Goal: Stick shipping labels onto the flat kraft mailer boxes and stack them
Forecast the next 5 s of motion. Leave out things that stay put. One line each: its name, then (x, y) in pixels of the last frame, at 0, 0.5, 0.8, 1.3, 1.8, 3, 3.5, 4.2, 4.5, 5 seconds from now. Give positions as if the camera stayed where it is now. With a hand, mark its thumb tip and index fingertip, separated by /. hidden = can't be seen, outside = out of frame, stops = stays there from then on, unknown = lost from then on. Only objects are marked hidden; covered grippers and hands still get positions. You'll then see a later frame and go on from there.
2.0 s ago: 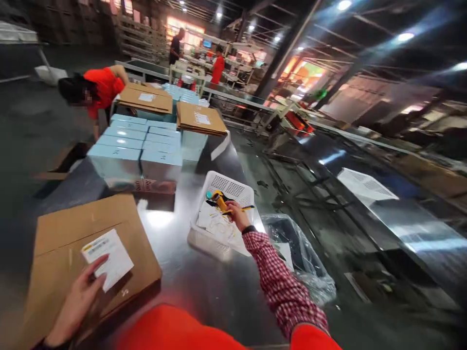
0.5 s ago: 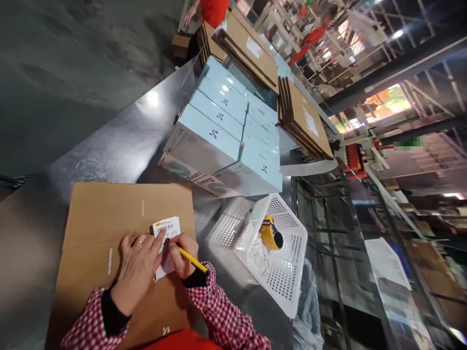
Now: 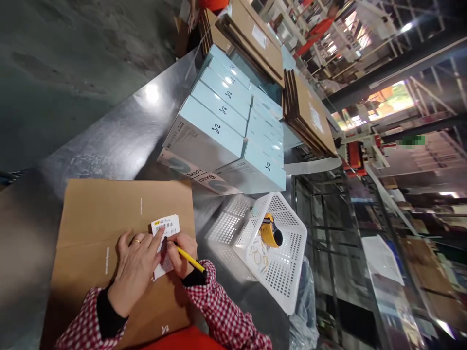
yellow pen: (187, 257) (188, 258) (187, 257) (189, 257) (190, 257) (193, 257) (191, 254) (206, 240) (234, 245) (268, 250)
folded strip of shipping labels: (166, 245) (166, 245) (166, 245) (166, 245) (166, 245) (166, 245) (166, 245) (166, 245) (165, 248) (192, 329)
left hand: (155, 246)/(164, 229) (156, 246)/(164, 229) (156, 246)/(164, 228) (157, 247)/(164, 228) (158, 246)/(164, 228) (159, 246)/(164, 228) (159, 246)/(164, 229) (162, 248)/(164, 229) (164, 260)/(145, 228) outside/(195, 330)
right hand: (171, 242)/(167, 246) (171, 243)/(167, 249) (173, 242)/(168, 247) (172, 242)/(168, 247) (174, 241)/(169, 247) (175, 240)/(172, 246) (176, 240)/(172, 246) (198, 233)/(197, 233) (270, 252)/(270, 257) outside/(225, 347)

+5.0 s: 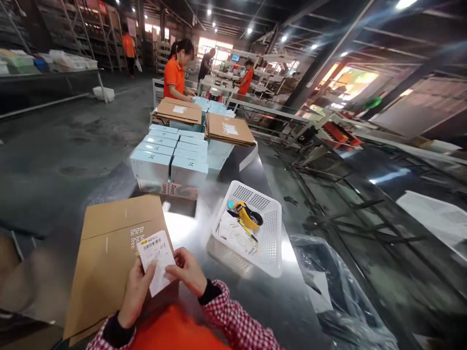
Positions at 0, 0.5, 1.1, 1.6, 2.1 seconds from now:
folded strip of shipping labels: (157, 262) (157, 284) (167, 307) (182, 311) (193, 302)
left hand: (157, 259)/(153, 253) (147, 293)/(153, 279) (158, 309)/(153, 306) (169, 329)/(169, 303) (180, 319)/(185, 306)
right hand: (168, 265)/(171, 259) (174, 285)/(176, 290) (201, 304)/(184, 329) (204, 304)/(194, 292) (206, 300)/(200, 290)

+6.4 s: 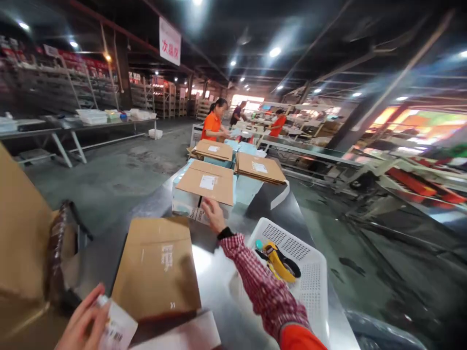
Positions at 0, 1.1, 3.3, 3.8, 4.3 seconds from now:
folded strip of shipping labels: (115, 326) outside hidden hidden outside
flat kraft mailer box: (158, 265) (158, 265) (156, 269) (203, 177) (207, 181)
white shipping label: hidden outside (161, 270) (204, 182) (206, 182)
left hand: (112, 304)/(110, 315) outside unknown
right hand: (202, 203)/(203, 200) outside (188, 277)/(189, 263) (232, 193)/(234, 186) outside

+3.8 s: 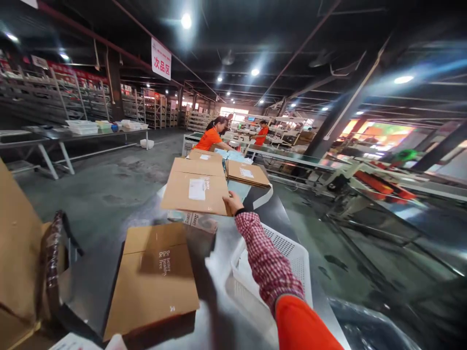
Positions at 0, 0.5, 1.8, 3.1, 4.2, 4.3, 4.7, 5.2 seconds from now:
flat kraft mailer box: (154, 275) (154, 275) (154, 275) (149, 274) (199, 185) (203, 190) (200, 195) (200, 195)
white shipping label: hidden hidden (152, 270) (152, 276) (200, 186) (202, 190) (198, 194) (198, 194)
right hand: (222, 197)/(223, 191) outside (157, 260)/(157, 256) (187, 281)/(185, 269) (226, 195)/(224, 194) (222, 193)/(222, 193) outside outside

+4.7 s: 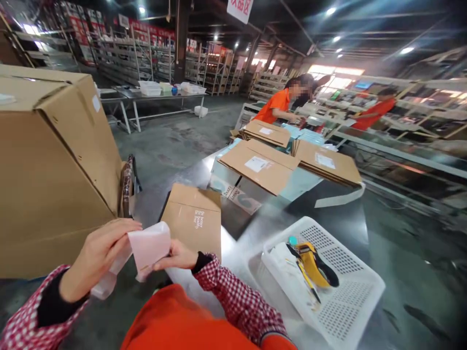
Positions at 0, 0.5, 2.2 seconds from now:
folded strip of shipping labels: (144, 250) (155, 267) (140, 236)
left hand: (129, 236)/(140, 231) (126, 257)/(136, 266) unknown
right hand: (159, 275)/(147, 253) (169, 274)/(156, 258) (173, 265)/(169, 258)

